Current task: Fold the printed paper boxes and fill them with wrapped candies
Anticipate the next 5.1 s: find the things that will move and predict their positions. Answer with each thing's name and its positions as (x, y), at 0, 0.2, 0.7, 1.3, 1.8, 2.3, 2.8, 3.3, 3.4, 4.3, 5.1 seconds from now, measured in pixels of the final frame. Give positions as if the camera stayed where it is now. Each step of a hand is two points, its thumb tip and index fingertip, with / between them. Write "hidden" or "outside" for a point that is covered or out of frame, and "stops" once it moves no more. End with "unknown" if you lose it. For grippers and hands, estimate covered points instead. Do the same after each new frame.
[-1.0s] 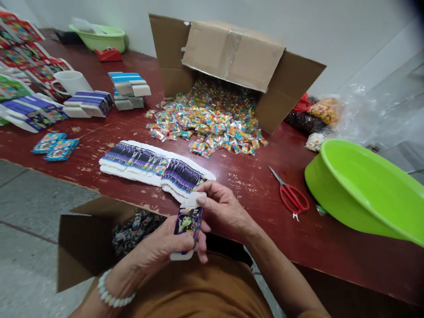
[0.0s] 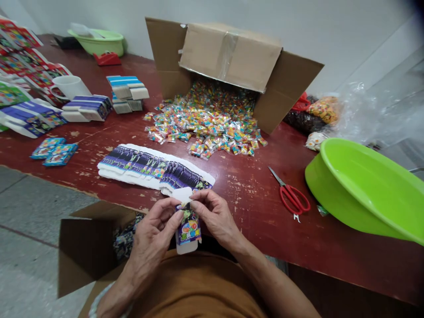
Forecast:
purple printed paper box: (187, 223) (188, 225) (180, 228) (180, 230) (176, 223) (168, 225) (179, 228) (164, 252) (156, 256) (159, 244) (164, 243)
colorful wrapped candy: hidden hidden hidden hidden hidden (204, 154) (230, 179) (232, 179) (231, 180) (156, 231) hidden
left hand: (187, 213)/(180, 204) (188, 210)/(182, 207) (181, 202)/(192, 218) (182, 208)/(191, 199) (169, 202)/(185, 195) (176, 214)/(179, 208) (196, 222)/(193, 213) (168, 249)/(169, 235) (157, 259)/(158, 242) (173, 244)/(174, 228) (166, 213)/(175, 216)
right hand: (191, 202)/(191, 201) (189, 203)/(194, 197) (185, 206)/(187, 209) (186, 211)/(189, 214) (194, 168)/(189, 167) (205, 151)/(205, 150) (191, 217)/(181, 209) (230, 180)/(232, 176) (229, 182)/(232, 179) (170, 226)/(162, 218) (169, 224)/(167, 223)

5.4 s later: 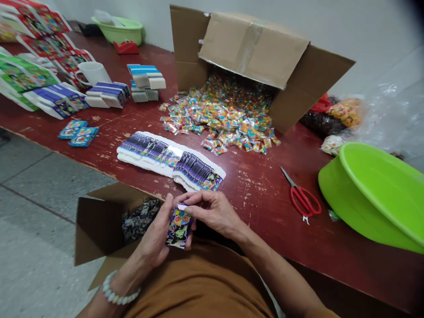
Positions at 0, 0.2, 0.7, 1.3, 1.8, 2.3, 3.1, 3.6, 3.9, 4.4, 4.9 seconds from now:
purple printed paper box: (179, 226) (180, 225) (179, 219) (178, 213) (177, 216) (121, 221) hidden hidden hidden hidden hidden
purple printed paper box: (211, 182) (211, 182) (211, 182) (211, 182) (211, 182) (211, 182) (205, 218) (197, 204) (203, 205) (200, 218) (192, 215)
left hand: (176, 192)/(196, 193) (174, 194)/(196, 194) (178, 193)/(188, 200) (177, 192)/(190, 196) (178, 195)/(188, 200) (123, 207)/(101, 207) (213, 220)/(225, 217) (212, 207)/(211, 206) (207, 214)/(189, 184) (202, 207)/(198, 201) (194, 193)/(202, 190)
right hand: (183, 208)/(184, 212) (181, 206)/(185, 209) (174, 241)/(177, 200) (179, 236)/(181, 188) (174, 238)/(178, 190) (208, 191)/(222, 165) (216, 189)/(214, 185) (209, 192)/(206, 195) (210, 189)/(212, 181) (205, 196)/(205, 188) (201, 196)/(202, 200)

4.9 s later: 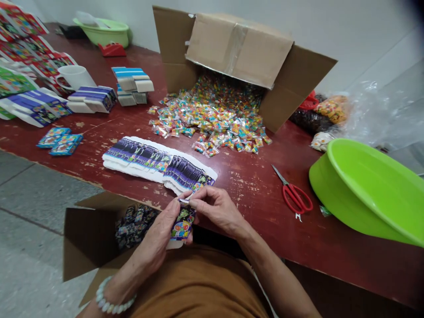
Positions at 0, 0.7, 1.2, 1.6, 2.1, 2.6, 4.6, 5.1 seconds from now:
purple printed paper box: (183, 223) (181, 227) (151, 254) (155, 233) (170, 228) (169, 228) hidden hidden
purple printed paper box: hidden (201, 185) (201, 185) (201, 185) (201, 185) (201, 185) (201, 185) (196, 211)
colorful wrapped candy: hidden hidden (208, 154) (202, 174) (176, 209) hidden hidden hidden
left hand: (183, 200)/(193, 196) (184, 203)/(193, 196) (148, 250)/(150, 240) (161, 230)/(169, 219) (173, 213)/(184, 205) (176, 208)/(181, 210) (116, 207)/(109, 201) (190, 210)/(195, 201)
right hand: (190, 203)/(192, 207) (191, 216)/(188, 219) (208, 158)/(209, 153) (204, 168)/(204, 164) (181, 202)/(179, 207) (175, 211)/(175, 207) (199, 191)/(214, 168) (212, 187)/(211, 187)

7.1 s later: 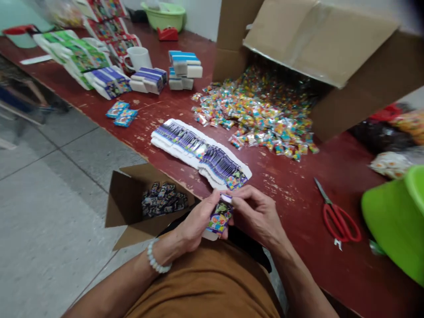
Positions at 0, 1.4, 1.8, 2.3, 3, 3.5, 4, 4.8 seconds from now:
purple printed paper box: (219, 217) (213, 215) (210, 219) (173, 236) (202, 208) (198, 206) (195, 213) (201, 212)
colorful wrapped candy: (237, 141) (237, 141) (237, 141) (235, 137) (214, 182) hidden hidden hidden
left hand: (222, 189)/(236, 201) (220, 191)/(229, 199) (215, 201)/(216, 190) (174, 234)/(177, 221) (204, 181)/(214, 195) (203, 181)/(213, 183) (198, 178)/(213, 182) (204, 178)/(220, 184)
right hand: (233, 200)/(234, 203) (224, 203)/(224, 209) (213, 210)/(212, 195) (234, 142)/(230, 139) (215, 179)/(218, 173) (215, 185)/(211, 176) (204, 204)/(200, 198) (210, 198)/(207, 202)

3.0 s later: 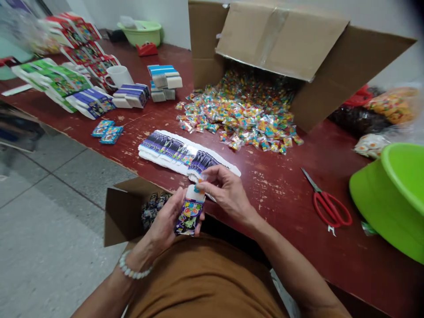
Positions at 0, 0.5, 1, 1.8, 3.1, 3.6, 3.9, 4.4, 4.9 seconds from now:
purple printed paper box: (189, 215) (185, 214) (183, 221) (188, 219) hidden hidden hidden hidden hidden
purple printed paper box: (225, 180) (225, 180) (225, 180) (225, 180) (225, 180) (224, 192) (214, 216) (207, 197) (212, 208)
left hand: (188, 188)/(201, 200) (187, 189)/(199, 188) (182, 186)/(200, 187) (187, 185)/(207, 189) (145, 189)/(136, 181) (206, 195)/(202, 177) (225, 227)/(235, 224) (222, 205)/(218, 200) (216, 206)/(206, 191)
right hand: (197, 185)/(201, 179) (197, 191)/(196, 182) (189, 211)/(186, 205) (193, 204)/(192, 208) (220, 184)/(234, 162) (241, 175)/(239, 176) (224, 190)/(219, 185) (216, 193)/(218, 198) (218, 193)/(216, 189)

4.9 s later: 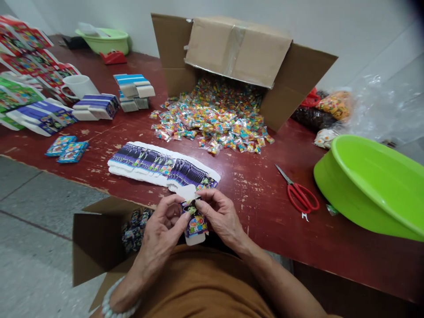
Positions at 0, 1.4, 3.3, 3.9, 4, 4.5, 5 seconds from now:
purple printed paper box: (194, 218) (187, 228) (149, 262) (176, 231) (173, 231) (174, 231) (177, 233)
colorful wrapped candy: hidden hidden (226, 150) (180, 205) (176, 205) (180, 210) hidden
left hand: (196, 216)/(185, 202) (186, 207)/(194, 197) (154, 251)/(158, 244) (189, 221)/(187, 205) (175, 207)/(184, 203) (168, 204)/(190, 216) (174, 206)/(190, 221)
right hand: (197, 203)/(196, 198) (195, 210)/(198, 215) (222, 150)/(219, 150) (182, 199)/(184, 199) (187, 202)/(183, 208) (187, 203)/(184, 205) (179, 219)/(180, 227)

